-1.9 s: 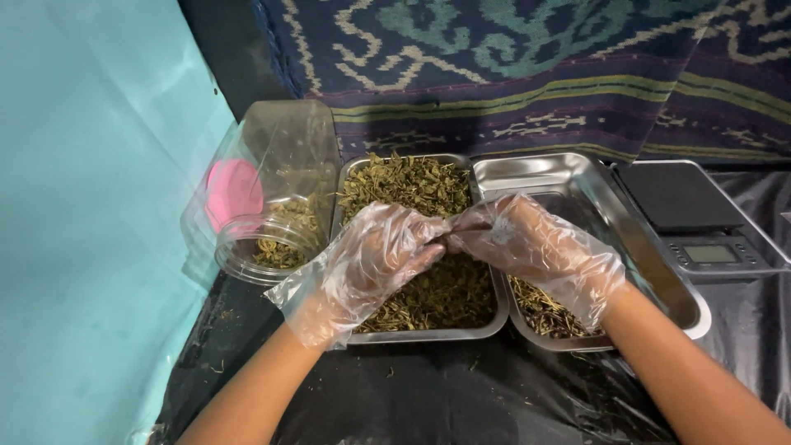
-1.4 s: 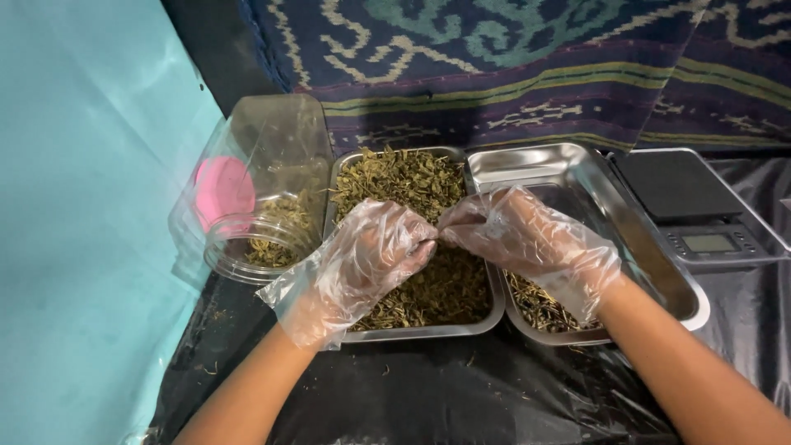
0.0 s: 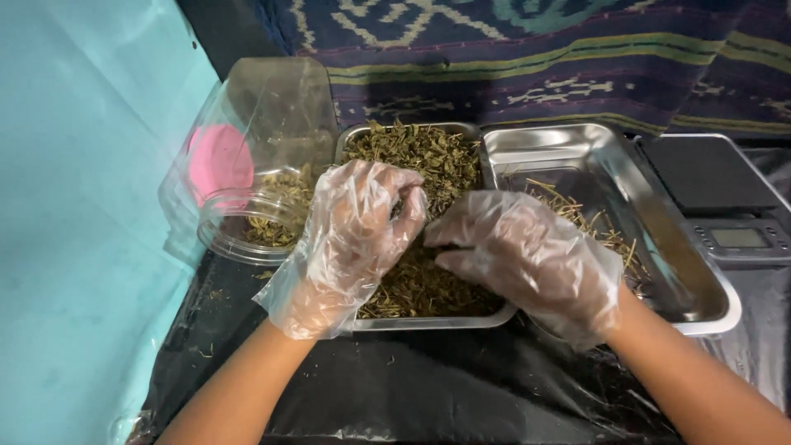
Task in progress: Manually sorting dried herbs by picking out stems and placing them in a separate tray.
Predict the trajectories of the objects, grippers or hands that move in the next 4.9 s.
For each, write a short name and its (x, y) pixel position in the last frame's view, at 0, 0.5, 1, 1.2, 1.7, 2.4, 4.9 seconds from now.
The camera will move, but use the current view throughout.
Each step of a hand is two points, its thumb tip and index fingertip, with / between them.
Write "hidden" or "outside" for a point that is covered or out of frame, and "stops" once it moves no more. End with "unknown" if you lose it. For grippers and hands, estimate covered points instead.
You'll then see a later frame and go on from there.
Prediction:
left hand: (411, 184)/(411, 181) (448, 218)/(444, 204) (388, 262)/(384, 243) (274, 279)/(266, 271) (278, 255)/(278, 263) (381, 216)/(406, 209) (413, 266)/(413, 262)
right hand: (452, 245)/(435, 234) (478, 207)/(454, 218) (500, 181)/(512, 179) (515, 171)/(524, 175) (457, 246)/(448, 230) (459, 251)/(459, 241) (451, 245)/(441, 245)

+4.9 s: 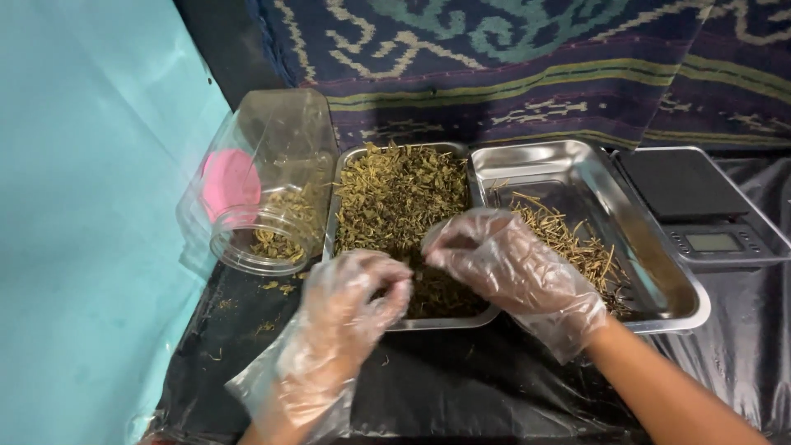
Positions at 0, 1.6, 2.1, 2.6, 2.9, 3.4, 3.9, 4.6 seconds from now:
left hand: (399, 276)/(399, 271) (385, 257)/(386, 219) (409, 236)/(412, 221) (407, 244)/(415, 221) (424, 259)/(424, 232) (415, 238)/(417, 224) (405, 242)/(419, 225) (441, 248)/(447, 233)
right hand: (431, 255)/(424, 255) (456, 234)/(451, 226) (451, 254)/(444, 221) (451, 257)/(442, 239) (454, 254)/(441, 241) (456, 230)/(452, 227) (476, 257)/(453, 257) (521, 216)/(478, 223)

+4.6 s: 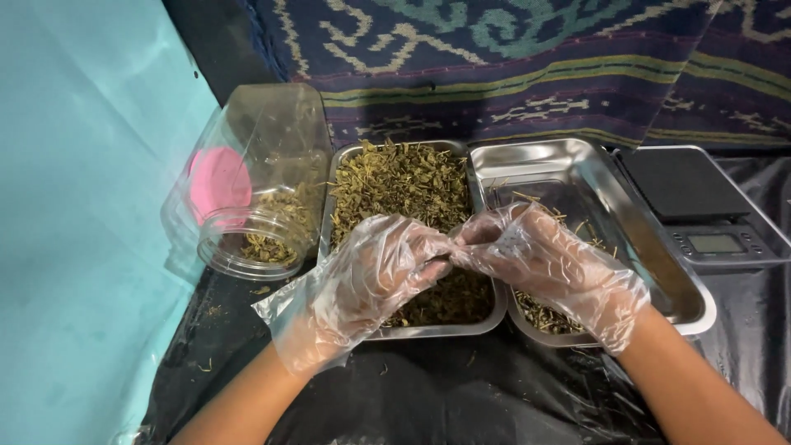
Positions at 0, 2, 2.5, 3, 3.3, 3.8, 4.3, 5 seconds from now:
left hand: (444, 252)/(451, 237) (378, 237)/(373, 221) (450, 232)/(449, 236) (402, 225)/(404, 213) (404, 229)/(409, 216) (387, 240)/(413, 217) (403, 224)/(405, 217) (410, 235)/(412, 226)
right hand: (525, 216)/(480, 224) (462, 245)/(453, 237) (469, 240)/(460, 225) (605, 183)/(581, 170) (527, 231)/(491, 214) (513, 205)/(472, 202) (552, 165)/(535, 167) (502, 205)/(468, 201)

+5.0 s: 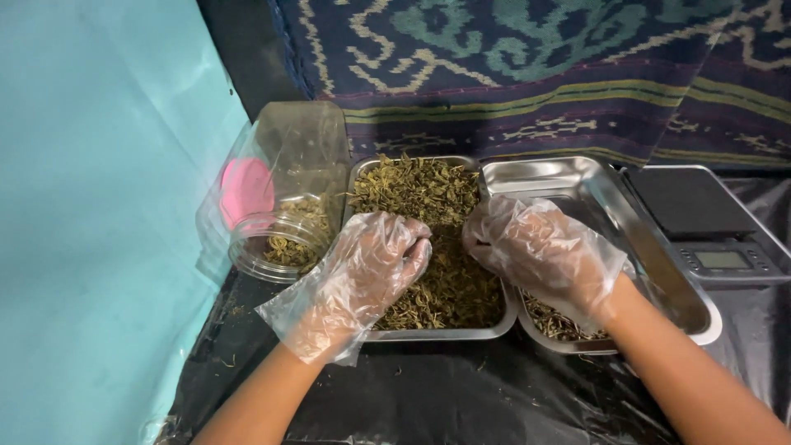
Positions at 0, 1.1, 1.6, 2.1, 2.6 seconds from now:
right hand: (510, 220)/(477, 215) (587, 173)/(516, 216) (488, 223)/(478, 227) (446, 262)/(457, 266) (431, 290)/(434, 287)

